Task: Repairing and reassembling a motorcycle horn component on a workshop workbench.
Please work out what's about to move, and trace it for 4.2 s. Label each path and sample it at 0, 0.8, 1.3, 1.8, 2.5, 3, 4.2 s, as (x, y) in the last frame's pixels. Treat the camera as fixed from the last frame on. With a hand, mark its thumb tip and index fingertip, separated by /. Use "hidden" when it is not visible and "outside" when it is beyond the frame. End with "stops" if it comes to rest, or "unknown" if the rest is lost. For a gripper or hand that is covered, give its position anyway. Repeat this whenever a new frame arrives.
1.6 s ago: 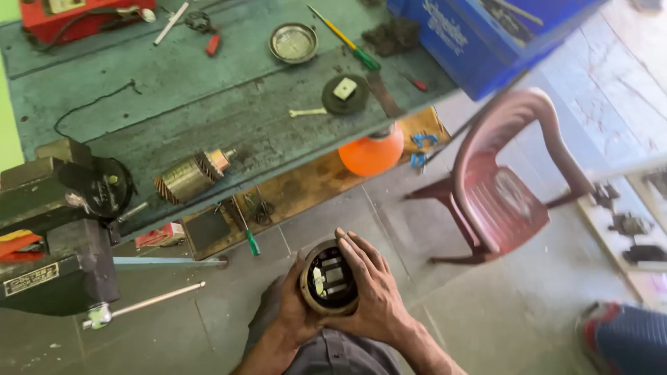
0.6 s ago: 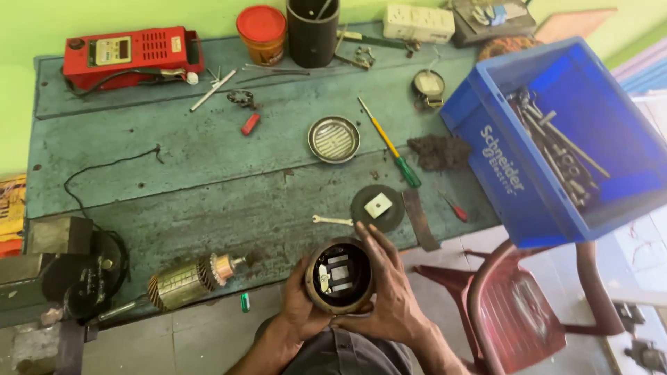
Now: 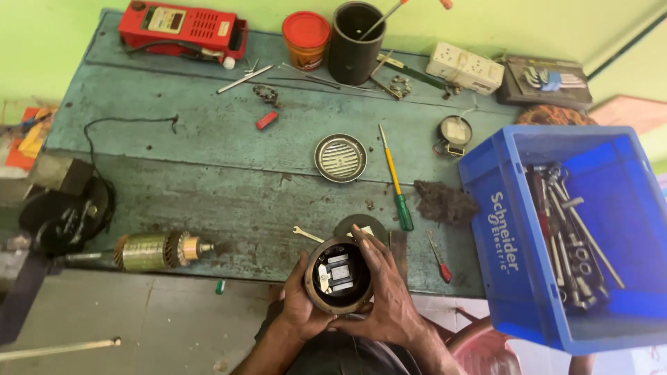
round horn housing with coil: (339, 276) (341, 270) (337, 264) (332, 263) (330, 265) (315, 264) (297, 263)
left hand: (299, 251)/(344, 249) (296, 245)/(347, 241) (295, 240)/(344, 237) (292, 240)/(339, 239) (293, 241)/(338, 240) (275, 242)/(334, 238) (253, 245)/(309, 236)
right hand: (332, 322)/(363, 240) (338, 312)/(381, 229) (332, 307)/(373, 224) (327, 307)/(369, 223) (328, 306)/(371, 228) (392, 245)/(419, 202) (364, 256)/(387, 218)

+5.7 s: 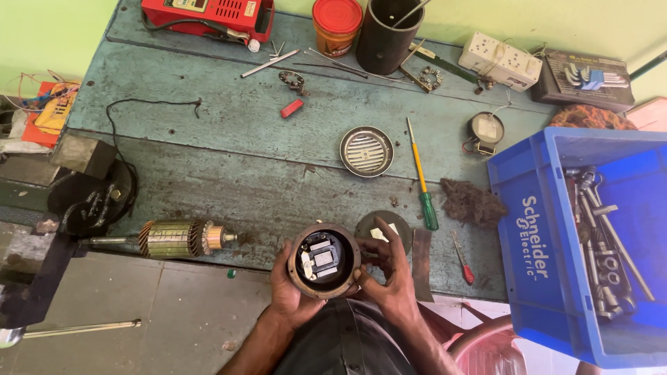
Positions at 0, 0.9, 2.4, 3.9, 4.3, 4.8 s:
round horn housing with coil: (323, 260) (324, 262) (310, 260) (318, 249) stops
black horn diaphragm disc with metal plate: (382, 233) (382, 233) (382, 233) (426, 256) (421, 254) (416, 249)
left hand: (283, 240)/(328, 240) (284, 241)/(333, 238) (269, 241)/(323, 233) (279, 229)/(329, 225) stops
right hand: (358, 271)/(379, 219) (362, 275)/(366, 224) (416, 244)/(429, 224) (397, 298)/(492, 242) (392, 294)/(481, 238) (387, 289)/(480, 235)

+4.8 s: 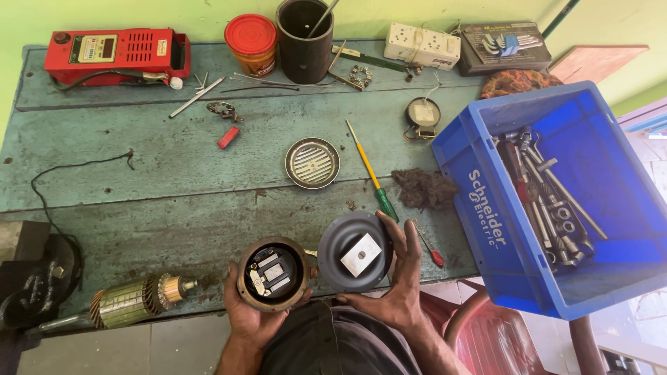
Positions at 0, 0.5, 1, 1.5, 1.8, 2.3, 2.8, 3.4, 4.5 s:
round horn housing with coil: (273, 274) (267, 274) (260, 279) (260, 276) (264, 275) (274, 277) (276, 278) (291, 278) (298, 285)
black horn diaphragm disc with metal plate: (355, 252) (363, 235) (358, 245) (347, 250) (347, 253) (374, 246) (378, 258) (298, 287) (284, 287)
left hand: (227, 264)/(280, 246) (221, 265)/(274, 247) (214, 272)/(268, 252) (215, 268)/(268, 248) (220, 266)/(272, 248) (230, 268)/(283, 250) (232, 265)/(287, 250) (256, 263)/(295, 252) (260, 266)/(299, 256)
right hand: (340, 297)/(411, 223) (369, 268)/(379, 208) (377, 244)/(385, 209) (370, 278)/(365, 270) (349, 277)/(361, 253) (399, 258)/(395, 225) (420, 257)/(390, 239) (310, 308)/(322, 262) (294, 307)/(302, 267)

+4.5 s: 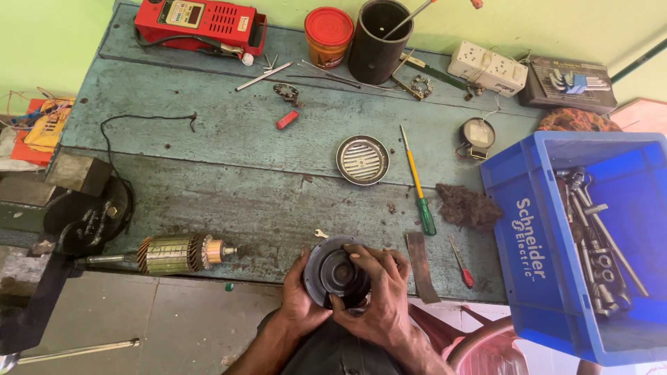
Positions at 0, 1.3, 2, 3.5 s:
right hand: (335, 295)/(356, 256) (333, 293)/(355, 253) (332, 293)/(354, 251) (328, 309)/(366, 244)

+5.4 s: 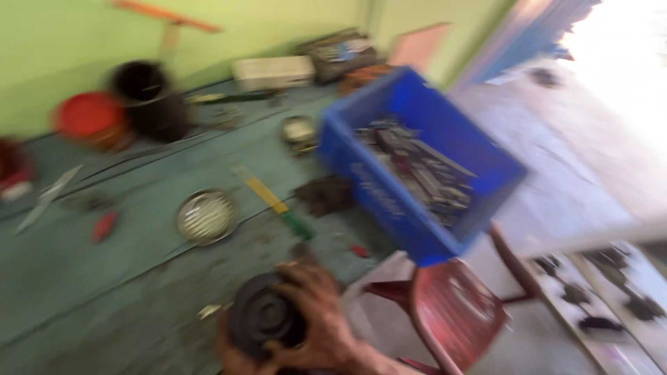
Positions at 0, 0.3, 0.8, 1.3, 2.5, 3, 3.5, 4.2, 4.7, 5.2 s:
round horn housing with coil: hidden (265, 332) (258, 338) (259, 336) (255, 338) (254, 337) (256, 336) (250, 338) (228, 331) (213, 318)
black horn diaphragm disc with metal plate: (267, 317) (260, 331) (253, 337) (255, 335) (251, 337) (250, 335) (251, 335) (249, 335) (227, 328) (212, 315)
right hand: (271, 345)/(276, 286) (259, 360)/(258, 303) (256, 367)/(251, 311) (259, 366)/(255, 309) (256, 363)/(249, 309) (255, 362)/(248, 308) outside/(254, 296) outside/(254, 296) (229, 368)/(227, 292) (217, 351)/(212, 280)

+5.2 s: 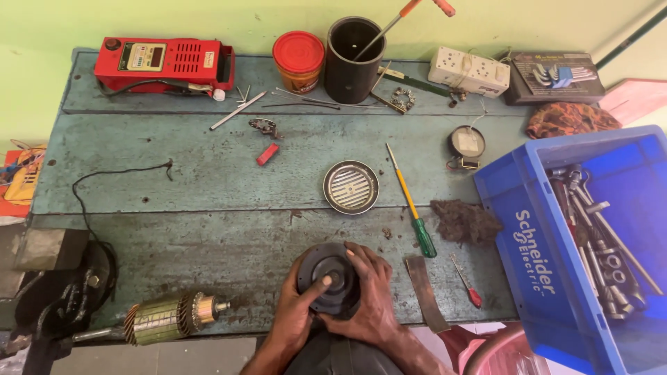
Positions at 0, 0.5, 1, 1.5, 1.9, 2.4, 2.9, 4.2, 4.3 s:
round horn housing with coil: (329, 281) (317, 288) (298, 293) (306, 297) (298, 305) (283, 310) (301, 299) (306, 296) (307, 298)
black horn diaphragm disc with metal plate: (329, 278) (318, 284) (298, 289) (305, 294) (297, 302) (289, 305) (301, 295) stops
round slotted metal horn grille: (350, 186) (350, 186) (350, 186) (350, 186) (351, 182) (388, 224) (381, 255) (317, 289) (318, 290)
left hand: (329, 279)/(322, 252) (314, 289)/(308, 264) (293, 292)/(286, 269) (302, 299)/(289, 282) (294, 308)/(282, 287) (300, 321)/(268, 292) (298, 303)/(280, 279) (282, 294)/(289, 272) (283, 294)/(289, 272)
right hand: (322, 311)/(350, 252) (321, 330)/(381, 265) (384, 296)/(393, 276) (390, 237)/(388, 226) (364, 206)/(358, 197) (416, 234)/(409, 227) (412, 261)/(403, 253) (341, 308)/(354, 262) (332, 321)/(354, 259)

